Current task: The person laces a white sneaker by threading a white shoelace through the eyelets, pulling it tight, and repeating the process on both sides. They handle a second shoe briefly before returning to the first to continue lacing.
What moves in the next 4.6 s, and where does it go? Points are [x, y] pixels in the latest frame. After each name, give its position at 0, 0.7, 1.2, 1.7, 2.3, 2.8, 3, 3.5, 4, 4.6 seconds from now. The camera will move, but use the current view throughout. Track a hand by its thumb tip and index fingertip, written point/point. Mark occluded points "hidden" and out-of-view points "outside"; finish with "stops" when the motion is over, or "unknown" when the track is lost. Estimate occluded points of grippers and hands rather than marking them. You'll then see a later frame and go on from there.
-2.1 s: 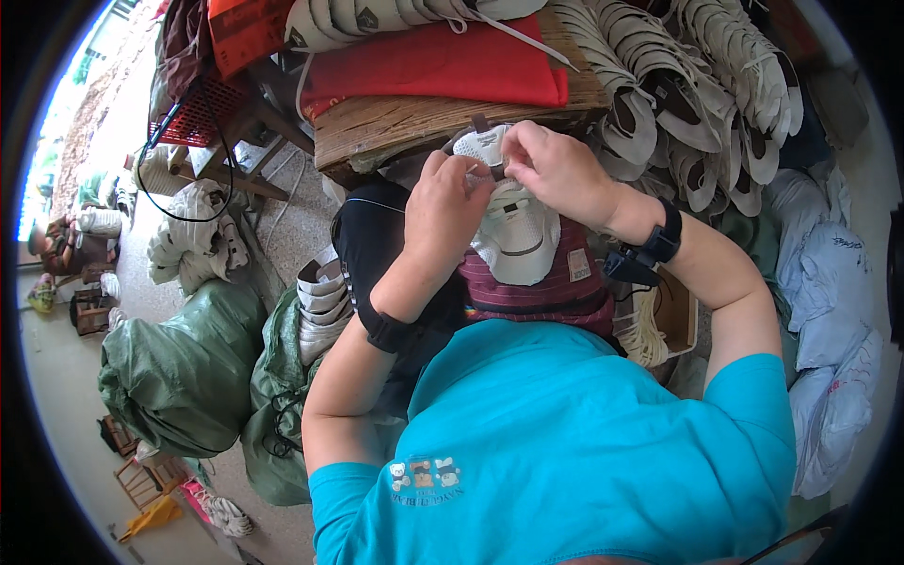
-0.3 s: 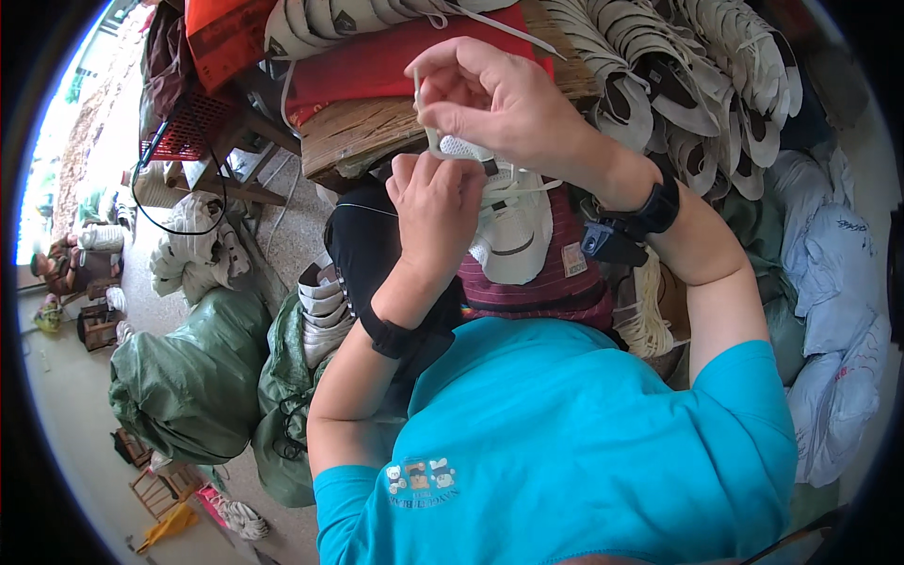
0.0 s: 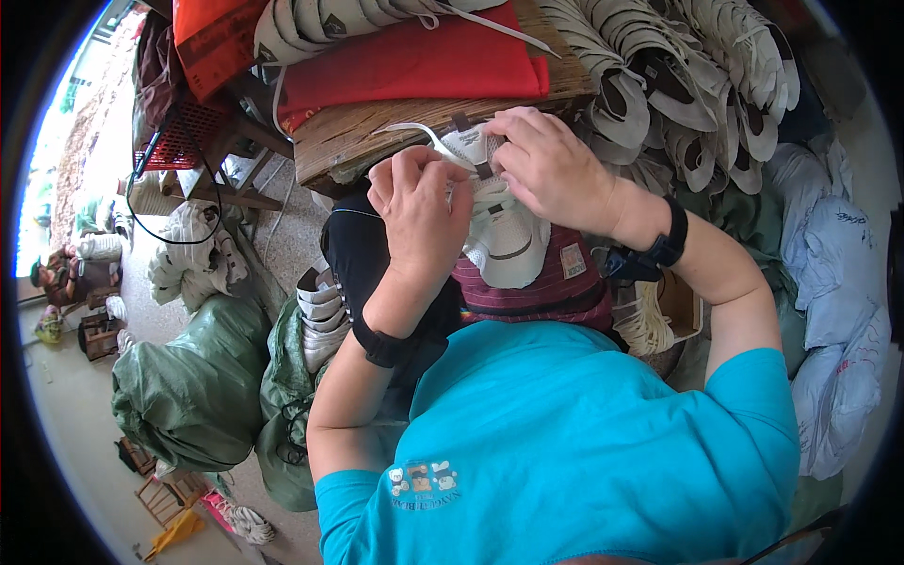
white shoelace: [483, 195] [488, 184] [492, 181] [504, 176] [482, 195] [484, 188] stops
left hand: [462, 185]/[459, 179] [460, 232]/[448, 227] [425, 205]/[412, 208] [462, 200]/[453, 201] [450, 181]/[441, 177] [244, 224]/[240, 227] [230, 248]/[227, 245] [240, 250]/[233, 246] [303, 277]/[308, 278] [211, 270]/[215, 263]
right hand: [509, 168]/[507, 158] [529, 103]/[535, 102] [677, 40]/[688, 51] [775, 65]/[774, 71] [513, 185]/[514, 176] [531, 171]/[529, 173] [509, 163]/[506, 154] [505, 169]/[515, 162] [563, 154]/[561, 154] [634, 69]/[622, 63]

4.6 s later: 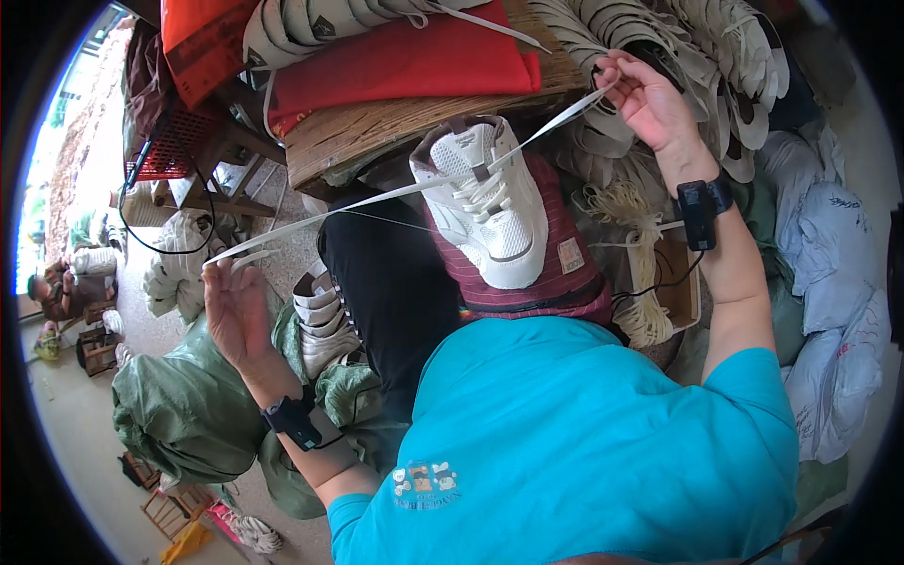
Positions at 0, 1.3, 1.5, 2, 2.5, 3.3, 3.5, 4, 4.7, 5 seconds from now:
white shoelace: [480, 184] [481, 188] [480, 185] [485, 185] [477, 190] [478, 193] [484, 193] [494, 185] [468, 197] [456, 197]
left hand: [207, 279]/[211, 271] [425, 192]/[434, 194] [436, 196]/[443, 207] [447, 191]/[437, 194] [433, 193]/[431, 179] [456, 106]/[465, 130] [477, 147]/[472, 133] [485, 164]/[487, 148] [381, 101]/[408, 98] [343, 97]/[370, 88]
right hand: [625, 63]/[613, 56] [520, 176]/[525, 171] [552, 159]/[547, 156] [673, 112]/[664, 105] [533, 143]/[518, 129] [516, 160]/[519, 158] [514, 158]/[522, 155] [513, 167]/[499, 142] [480, 157]/[466, 160] [444, 158]/[430, 174]

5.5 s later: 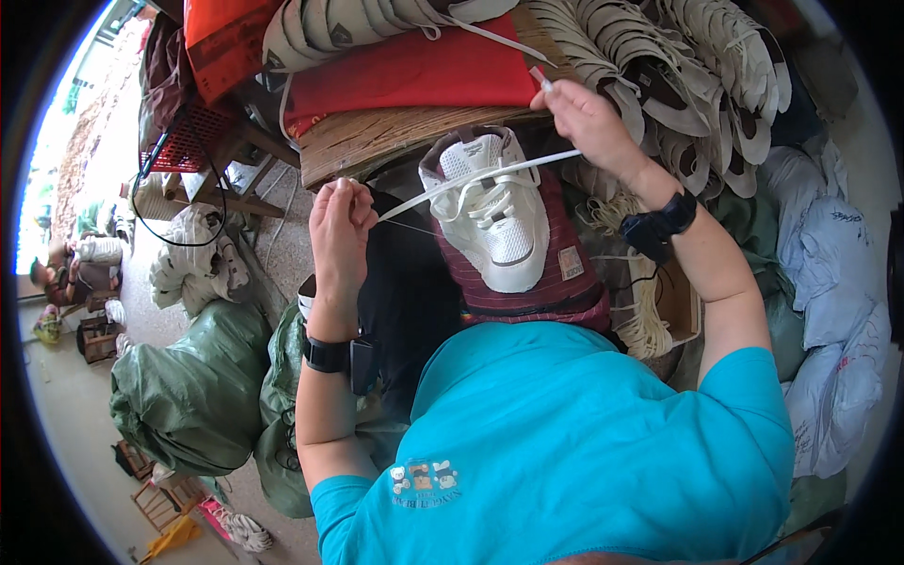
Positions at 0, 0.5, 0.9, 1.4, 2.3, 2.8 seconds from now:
left hand: [345, 182]/[355, 186] [402, 188]/[409, 187] [408, 200]/[406, 179] [427, 190]/[426, 151] [437, 182]/[435, 176] [443, 141]/[450, 152]
right hand: [545, 97]/[533, 109] [529, 149]/[539, 155] [524, 151]/[533, 152] [519, 148]/[519, 134] [506, 158]/[512, 152] [445, 120]/[450, 124]

